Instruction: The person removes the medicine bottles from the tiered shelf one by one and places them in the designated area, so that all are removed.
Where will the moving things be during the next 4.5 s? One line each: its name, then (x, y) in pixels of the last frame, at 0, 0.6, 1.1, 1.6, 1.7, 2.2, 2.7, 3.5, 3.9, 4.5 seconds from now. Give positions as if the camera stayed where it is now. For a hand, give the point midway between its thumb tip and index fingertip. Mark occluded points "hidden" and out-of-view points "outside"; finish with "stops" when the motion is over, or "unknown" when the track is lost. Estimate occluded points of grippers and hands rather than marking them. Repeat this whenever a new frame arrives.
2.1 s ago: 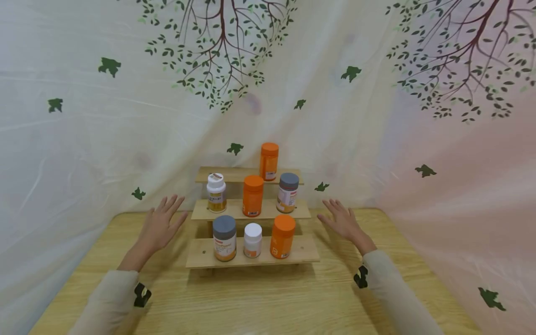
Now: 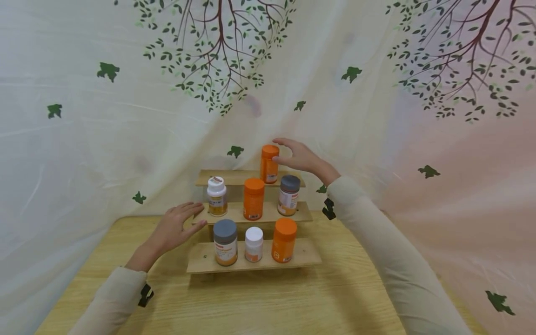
orange medicine bottle: (270, 164) (270, 164) (269, 164) (269, 163) (269, 164) (273, 163) (283, 154) (312, 149) (323, 158) (329, 175)
right hand: (273, 150) (270, 151) (271, 152) (270, 153) (271, 153) (274, 152) (285, 144) (314, 137) (325, 146) (332, 165)

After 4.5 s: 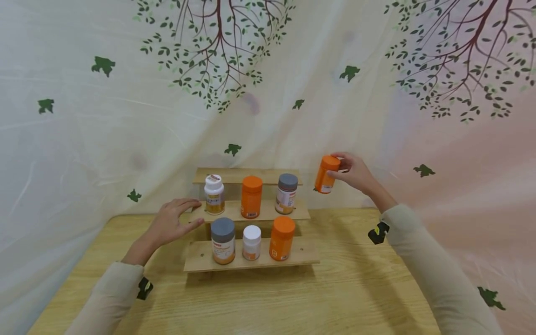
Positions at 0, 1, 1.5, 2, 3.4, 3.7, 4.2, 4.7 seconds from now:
orange medicine bottle: (327, 174) (324, 195) (322, 205) (319, 210) stops
right hand: (330, 164) (326, 185) (324, 196) (320, 200) (317, 201) (316, 202) (317, 199) (322, 190)

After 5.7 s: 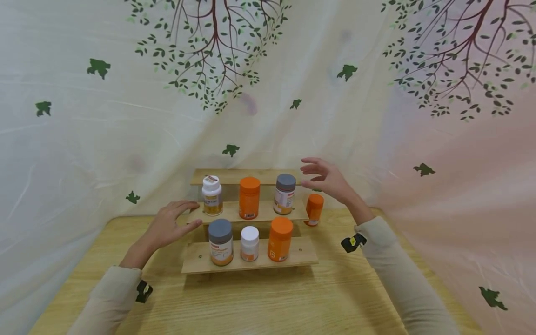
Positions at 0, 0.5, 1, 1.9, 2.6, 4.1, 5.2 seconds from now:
gray-capped medicine bottle: (285, 194) (285, 194) (285, 194) (286, 196) (295, 189) (340, 185) (337, 206)
right hand: (303, 171) (289, 181) (285, 183) (287, 186) (298, 179) (342, 175) (338, 198)

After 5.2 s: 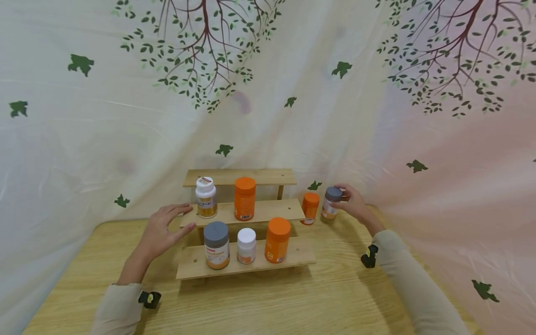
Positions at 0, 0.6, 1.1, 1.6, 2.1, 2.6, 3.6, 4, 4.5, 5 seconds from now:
right hand: (333, 195) (330, 200) (329, 201) (327, 202) (327, 202) (329, 200) (313, 167) (288, 162) (262, 170) (250, 183)

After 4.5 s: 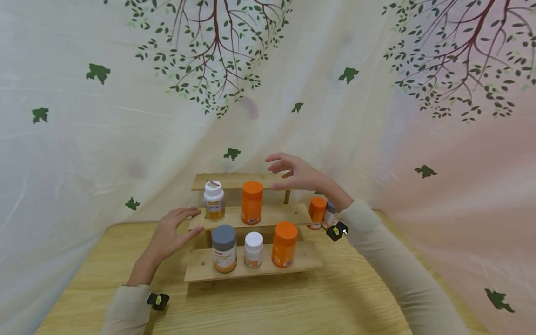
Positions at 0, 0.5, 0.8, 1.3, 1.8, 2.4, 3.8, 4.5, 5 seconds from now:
orange medicine bottle: (252, 203) (252, 203) (252, 203) (251, 203) (251, 203) (251, 203) (288, 184) (314, 184) (330, 184)
right hand: (269, 174) (257, 186) (255, 189) (252, 193) (252, 194) (251, 194) (290, 175) (316, 177) (331, 176)

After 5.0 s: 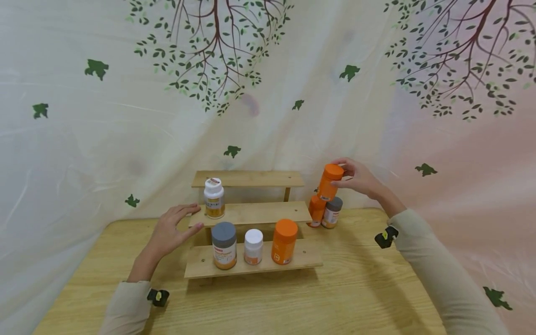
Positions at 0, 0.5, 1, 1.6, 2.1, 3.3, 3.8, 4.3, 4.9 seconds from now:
orange medicine bottle: (330, 182) (345, 185) (359, 190) (358, 199) (354, 206) (348, 214) stops
right hand: (332, 174) (346, 178) (360, 183) (359, 192) (355, 199) (349, 205) stops

